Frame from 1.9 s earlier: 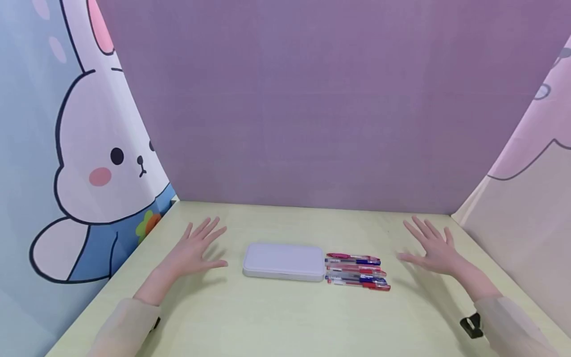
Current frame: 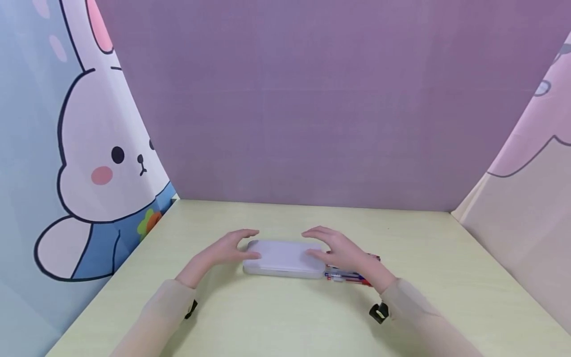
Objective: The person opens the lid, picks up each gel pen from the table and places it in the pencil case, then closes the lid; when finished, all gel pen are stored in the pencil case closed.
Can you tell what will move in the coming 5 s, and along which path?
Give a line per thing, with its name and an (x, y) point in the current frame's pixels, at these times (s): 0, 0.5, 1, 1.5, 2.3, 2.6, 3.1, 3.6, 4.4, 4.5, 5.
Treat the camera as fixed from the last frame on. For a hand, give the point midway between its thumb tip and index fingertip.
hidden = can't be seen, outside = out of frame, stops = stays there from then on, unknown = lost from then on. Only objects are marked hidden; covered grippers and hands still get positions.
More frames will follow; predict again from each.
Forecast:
left hand: (257, 245) (254, 248) (251, 255) (252, 254) (253, 245) (253, 244) (253, 247) (251, 247) (249, 266) stops
right hand: (303, 245) (287, 258) (285, 268) (288, 266) (286, 252) (286, 251) (286, 249) (296, 238) (306, 224) stops

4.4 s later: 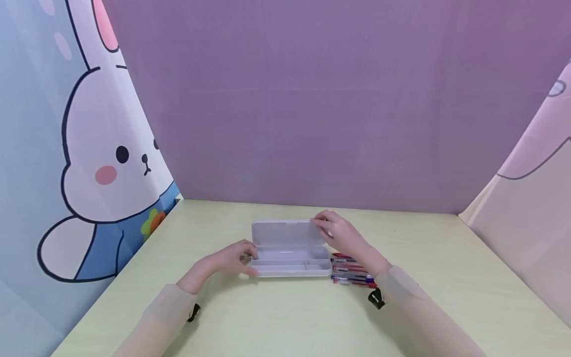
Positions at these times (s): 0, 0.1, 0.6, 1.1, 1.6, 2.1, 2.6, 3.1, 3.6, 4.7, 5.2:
pink gel pen: (344, 256) (344, 256) (344, 256) (344, 256) (344, 256) (344, 256) (344, 256) (344, 256) (344, 256) (344, 256) (364, 257)
right hand: (312, 225) (312, 225) (316, 225) (319, 228) (316, 227) (321, 225) (337, 224) (354, 233) (365, 242) (373, 253) (373, 258)

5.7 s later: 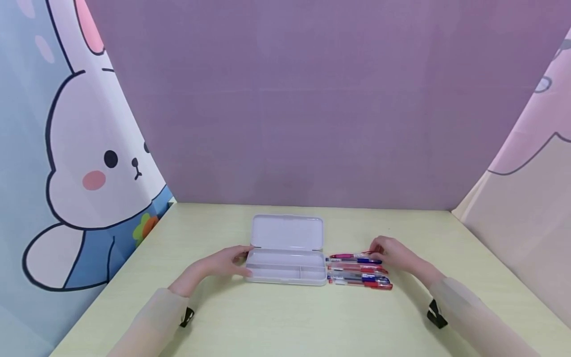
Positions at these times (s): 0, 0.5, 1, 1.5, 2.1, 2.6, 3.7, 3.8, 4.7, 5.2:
pink gel pen: (354, 256) (353, 256) (352, 255) (345, 249) (327, 248) (309, 248) (290, 253) stops
right hand: (369, 255) (370, 255) (369, 254) (362, 251) (343, 250) (325, 248) (301, 252) stops

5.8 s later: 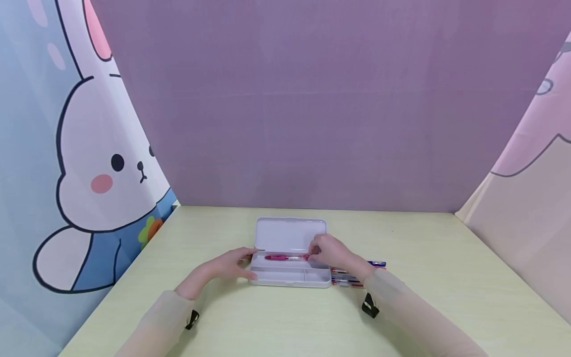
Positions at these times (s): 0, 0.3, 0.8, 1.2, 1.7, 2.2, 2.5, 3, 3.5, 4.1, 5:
right hand: (308, 259) (307, 261) (307, 257) (309, 259) (310, 257) (311, 254) (318, 247) (332, 244) (348, 244) (368, 248) (377, 257)

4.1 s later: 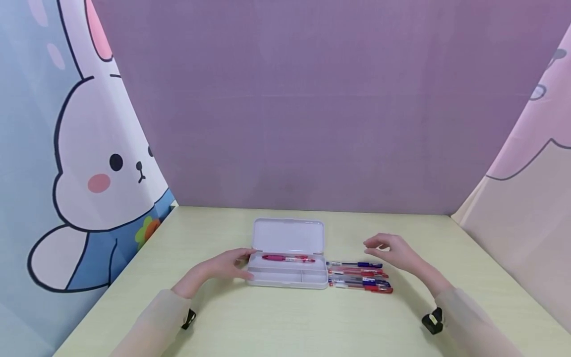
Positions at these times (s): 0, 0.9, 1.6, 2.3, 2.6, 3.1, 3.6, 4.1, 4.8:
blue gel pen: (355, 264) (355, 264) (355, 261) (356, 260) (355, 257) (354, 257) (353, 252) (342, 246) (318, 243)
right hand: (364, 249) (373, 259) (371, 264) (373, 264) (373, 260) (373, 257) (373, 252) (362, 247) (337, 245)

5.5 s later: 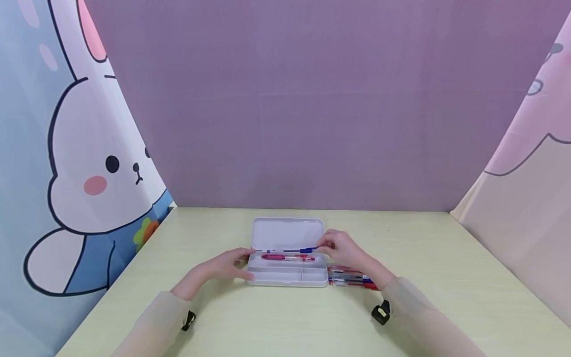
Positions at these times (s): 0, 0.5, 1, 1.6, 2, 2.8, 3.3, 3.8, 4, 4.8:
blue gel pen: (295, 251) (290, 257) (288, 261) stops
right hand: (315, 250) (307, 256) (306, 260) (306, 262) (307, 261) (307, 255) (313, 252) (329, 247) (338, 248) (359, 257)

